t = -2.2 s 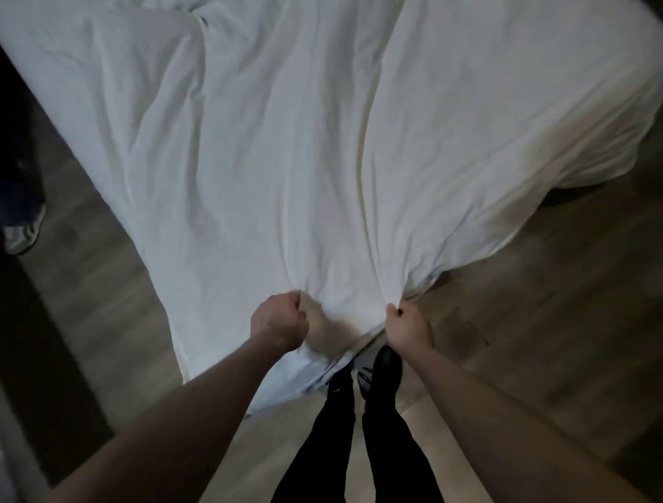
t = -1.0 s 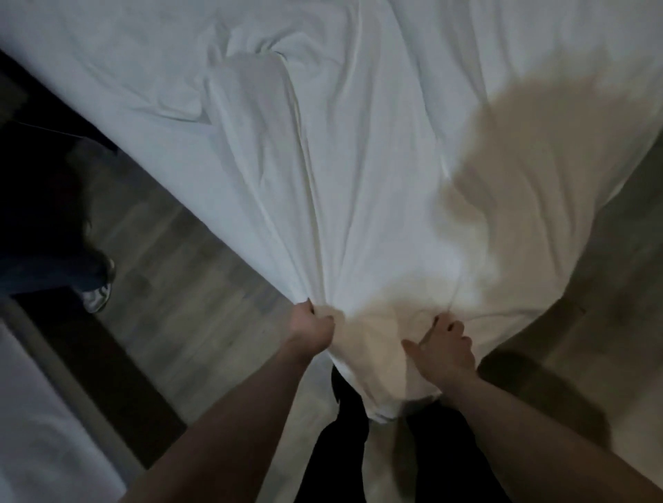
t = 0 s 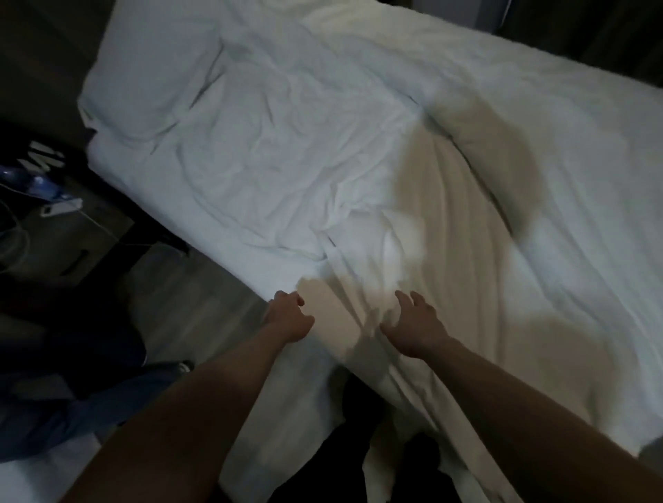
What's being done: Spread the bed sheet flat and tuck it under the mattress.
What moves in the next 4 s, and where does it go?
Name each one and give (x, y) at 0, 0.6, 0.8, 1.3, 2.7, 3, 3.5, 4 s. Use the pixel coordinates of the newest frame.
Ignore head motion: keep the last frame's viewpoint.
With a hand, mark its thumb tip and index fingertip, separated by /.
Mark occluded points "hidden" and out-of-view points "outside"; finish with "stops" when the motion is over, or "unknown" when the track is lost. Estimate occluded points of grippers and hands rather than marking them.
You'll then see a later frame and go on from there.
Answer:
white duvet: (435, 171) (435, 171) (435, 171) (435, 171) (242, 63) (240, 64) (228, 61) (190, 56)
left hand: (312, 318)/(302, 305) (214, 238)/(205, 225) (192, 206)/(186, 196) (169, 161)/(158, 156) (75, 114)/(79, 106) (76, 130)/(62, 127) (147, 104)/(162, 122) (66, 67)/(65, 76)
right hand: (381, 317)/(399, 289) (295, 233)/(312, 208) (263, 210)/(283, 188) (240, 187)/(262, 164) (156, 111)/(156, 114) (149, 120)/(146, 121) (152, 115)/(158, 127) (102, 99)/(108, 116)

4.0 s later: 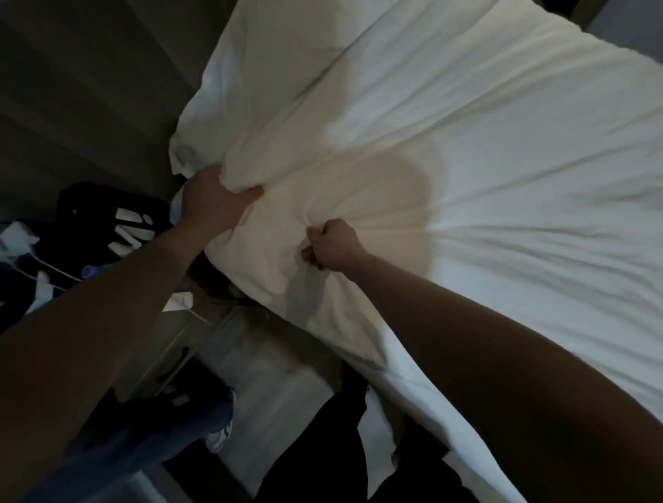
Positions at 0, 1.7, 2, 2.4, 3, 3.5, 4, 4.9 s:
white duvet: (508, 202) hidden (588, 368) (642, 412) outside outside outside (571, 281)

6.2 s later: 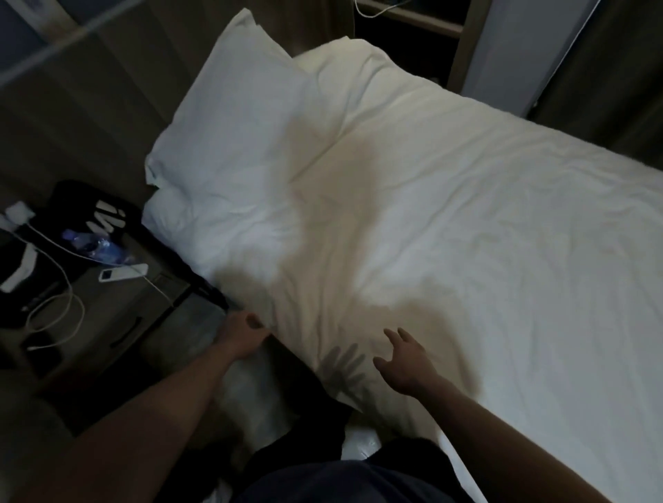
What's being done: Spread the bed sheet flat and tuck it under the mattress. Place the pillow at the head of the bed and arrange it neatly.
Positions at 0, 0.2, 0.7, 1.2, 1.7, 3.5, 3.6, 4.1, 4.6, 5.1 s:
white duvet: (477, 259) (477, 259) (477, 259) (336, 200) (336, 228) (378, 176) (382, 166) (409, 144) (420, 166) (416, 163)
left hand: (274, 333)/(263, 332) (236, 312)/(225, 313) (203, 275)/(195, 272) (198, 243)/(192, 251) (198, 250)/(202, 251) (198, 172)/(195, 180) (209, 150)/(205, 159) (281, 84)/(269, 91) (327, 111)/(312, 112) (306, 130)/(284, 117)
right hand: (376, 358)/(388, 328) (356, 342)/(371, 314) (312, 303)/(334, 282) (256, 286)/(279, 277) (280, 309)/(299, 305) (368, 298)/(363, 311) (392, 282)/(390, 299) (449, 186)/(458, 201) (444, 187)/(456, 194) (396, 169)/(421, 158)

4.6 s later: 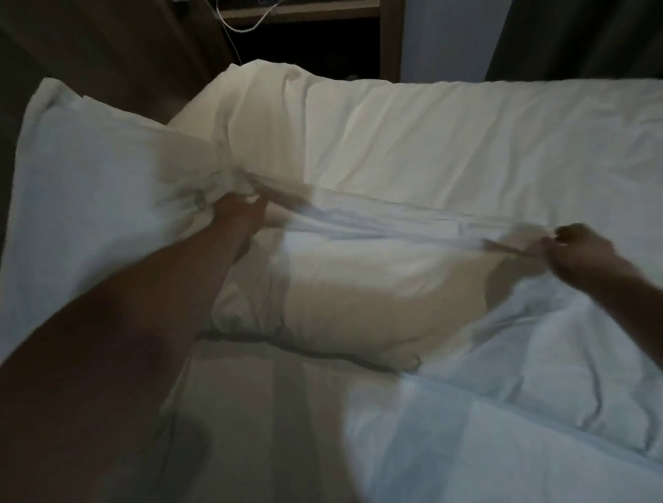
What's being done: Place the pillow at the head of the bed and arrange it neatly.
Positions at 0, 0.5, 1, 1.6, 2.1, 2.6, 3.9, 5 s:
white duvet: (487, 228) (469, 220) (463, 202) (502, 227) (502, 227) (502, 227) (502, 227) outside
left hand: (268, 195)/(241, 202) (244, 235)/(196, 228) (209, 210)/(202, 215) (336, 313)/(325, 286) outside outside outside unknown
right hand: (541, 245)/(558, 245) (424, 236)/(453, 202) (470, 165)/(476, 174) (463, 331)/(486, 289) outside unknown

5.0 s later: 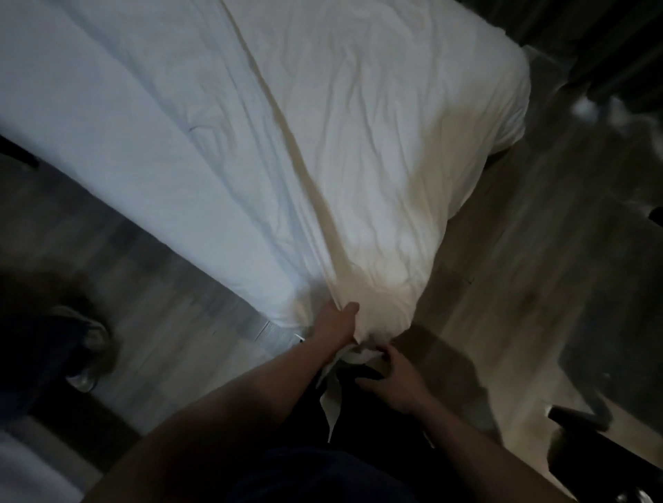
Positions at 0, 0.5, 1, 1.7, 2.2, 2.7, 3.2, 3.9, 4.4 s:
white duvet: (300, 104) (303, 68) (378, 46) outside (383, 10) (365, 2) (330, 40) (312, 8) (333, 11)
left hand: (359, 302)/(350, 305) (405, 233)/(403, 244) (449, 161)/(439, 184) (505, 72)/(489, 94) (483, 99)/(469, 109) (369, 66)/(363, 66) (307, 104)/(285, 107) (335, 62)/(312, 56) (362, 100)/(339, 84)
right hand: (357, 384)/(374, 354) (433, 304)/(428, 300) (530, 225)/(534, 236) (568, 144)/(559, 149) (520, 145)/(517, 151) (461, 99)/(455, 95) (386, 102)/(388, 102) (415, 91)/(422, 94) (451, 93)/(451, 100)

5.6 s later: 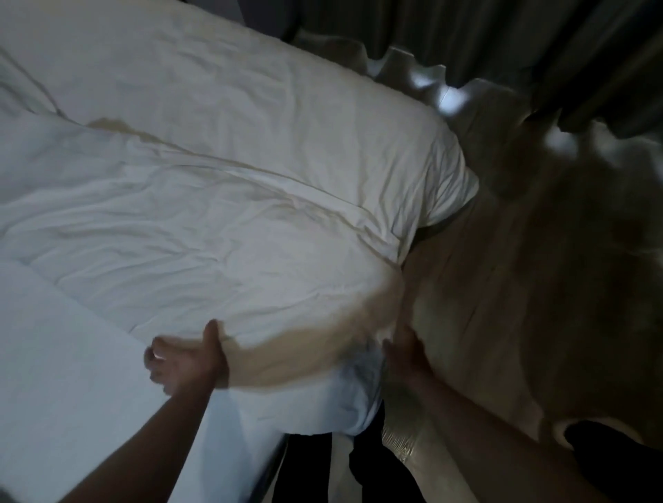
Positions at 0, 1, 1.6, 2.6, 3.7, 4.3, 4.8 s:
white duvet: (186, 150) (138, 133) (138, 133) (138, 133) (117, 132) (19, 126) outside
left hand: (216, 319)/(169, 340) (61, 494)/(51, 497) outside outside outside outside outside
right hand: (383, 338)/(402, 324) (186, 481)/(226, 419) outside outside (8, 224)/(36, 245) outside outside

